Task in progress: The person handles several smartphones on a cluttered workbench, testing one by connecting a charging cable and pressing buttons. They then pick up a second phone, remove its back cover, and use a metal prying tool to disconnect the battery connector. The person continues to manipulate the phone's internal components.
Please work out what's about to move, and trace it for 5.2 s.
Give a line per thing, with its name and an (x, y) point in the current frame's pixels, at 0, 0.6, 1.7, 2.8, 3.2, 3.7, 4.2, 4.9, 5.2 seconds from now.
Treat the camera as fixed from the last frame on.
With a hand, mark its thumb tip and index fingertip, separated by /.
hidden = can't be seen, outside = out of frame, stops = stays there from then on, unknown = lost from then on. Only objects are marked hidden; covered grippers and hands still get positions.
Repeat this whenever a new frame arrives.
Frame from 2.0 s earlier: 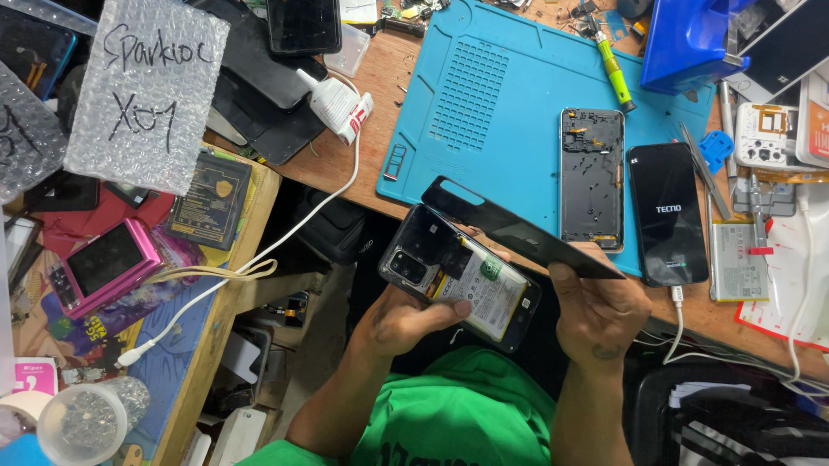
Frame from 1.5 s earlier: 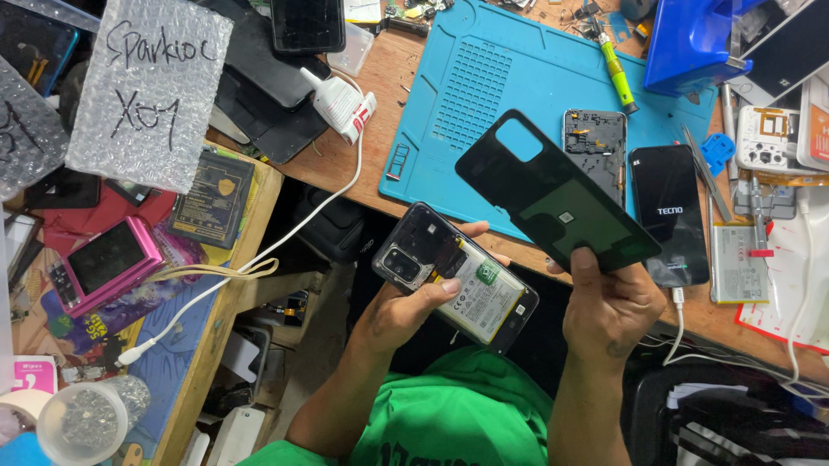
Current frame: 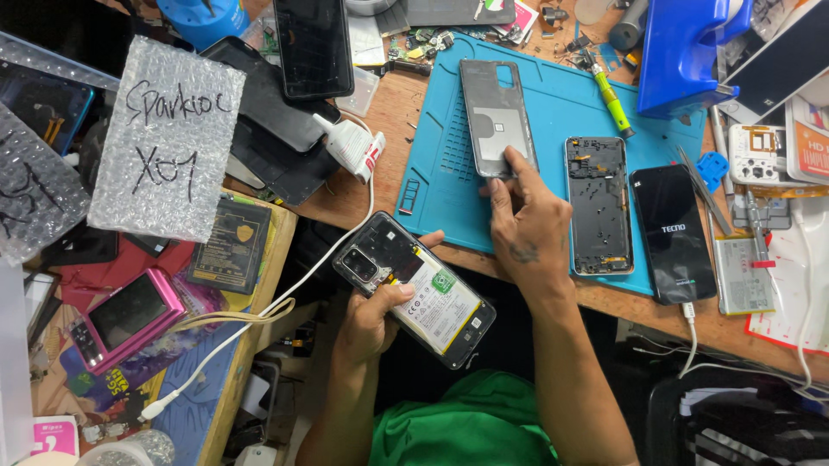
smartphone with exposed battery: (414, 290) (431, 258) (470, 208) (452, 200) (449, 230) (444, 227) (446, 239) (434, 222) (433, 223)
metal tweezers: (705, 193) (705, 193) (707, 190) (715, 250) (544, 276) (550, 288) (588, 326) (542, 325) (527, 321)
left hand: (405, 291)/(424, 242) (425, 256)/(438, 234) (466, 205)/(472, 197) (445, 213)/(448, 196) (435, 243)/(440, 221) (479, 263)/(474, 244) (472, 271)/(455, 235) (474, 289)/(392, 210) (467, 278)/(393, 210)
right hand: (493, 181)/(509, 147) (536, 348)/(544, 334) (715, 195)/(721, 187) (714, 258)/(726, 248) (537, 275)/(523, 262) (549, 283)/(551, 239) (558, 325)/(555, 289) (522, 306)/(529, 299) (508, 303)/(515, 298)

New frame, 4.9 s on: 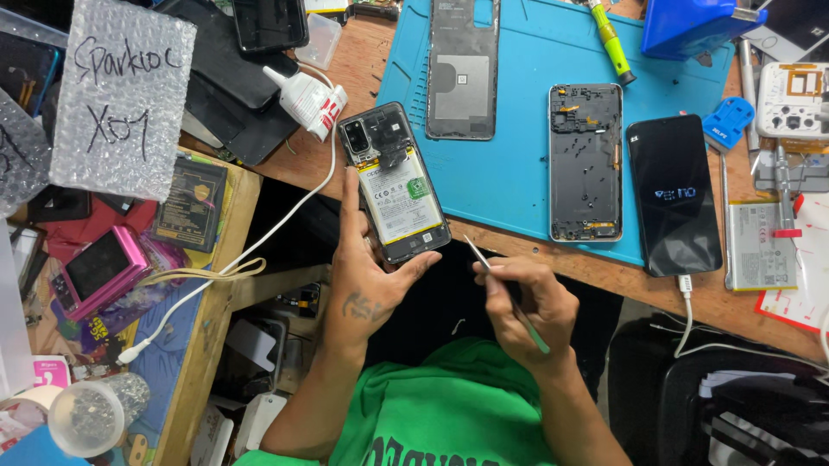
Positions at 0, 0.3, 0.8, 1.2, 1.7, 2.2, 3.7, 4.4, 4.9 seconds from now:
metal tweezers: (508, 296) (490, 292) (490, 294) (464, 298) (460, 297) (467, 302) (462, 293) (457, 288) (457, 284)
left hand: (436, 255)/(350, 169) (429, 244)/(354, 170) (429, 236)/(356, 169) (425, 232)/(355, 169) stops
right hand: (492, 276)/(496, 268) (476, 271)/(480, 266) (474, 267)/(479, 265) (449, 288)/(453, 271) (449, 278)/(448, 265) (450, 284)/(451, 274) (445, 277)/(446, 262) (442, 269)/(440, 258) (440, 264)/(440, 251)

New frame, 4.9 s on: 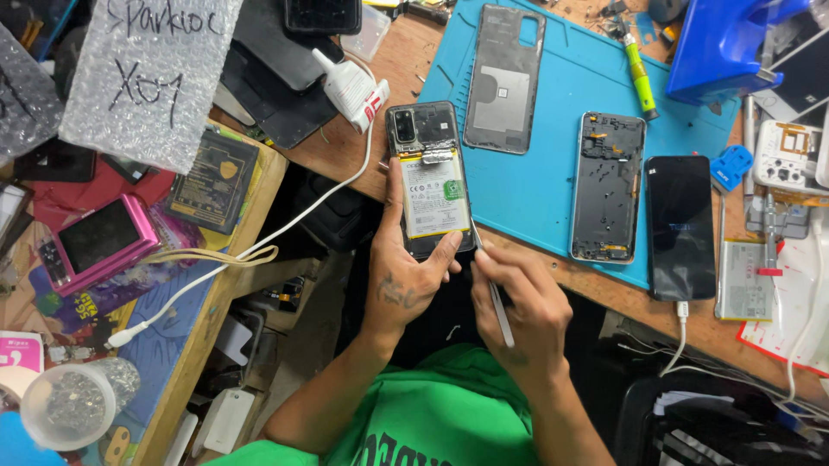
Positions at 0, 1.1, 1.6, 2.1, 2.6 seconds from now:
smartphone with exposed battery: (430, 180) (429, 180) (437, 180) (457, 201) (457, 201)
metal tweezers: (494, 286) (488, 208) (538, 239) (512, 361) (453, 386)
left hand: (459, 233)/(393, 155) (458, 238)/(393, 158) (463, 239)/(386, 159) (391, 431)/(336, 322) (302, 436)/(340, 365)
right hand: (475, 265)/(481, 251) (469, 191)/(474, 175) (521, 231)/(524, 201) (493, 340)/(449, 315) (409, 388)/(383, 392)

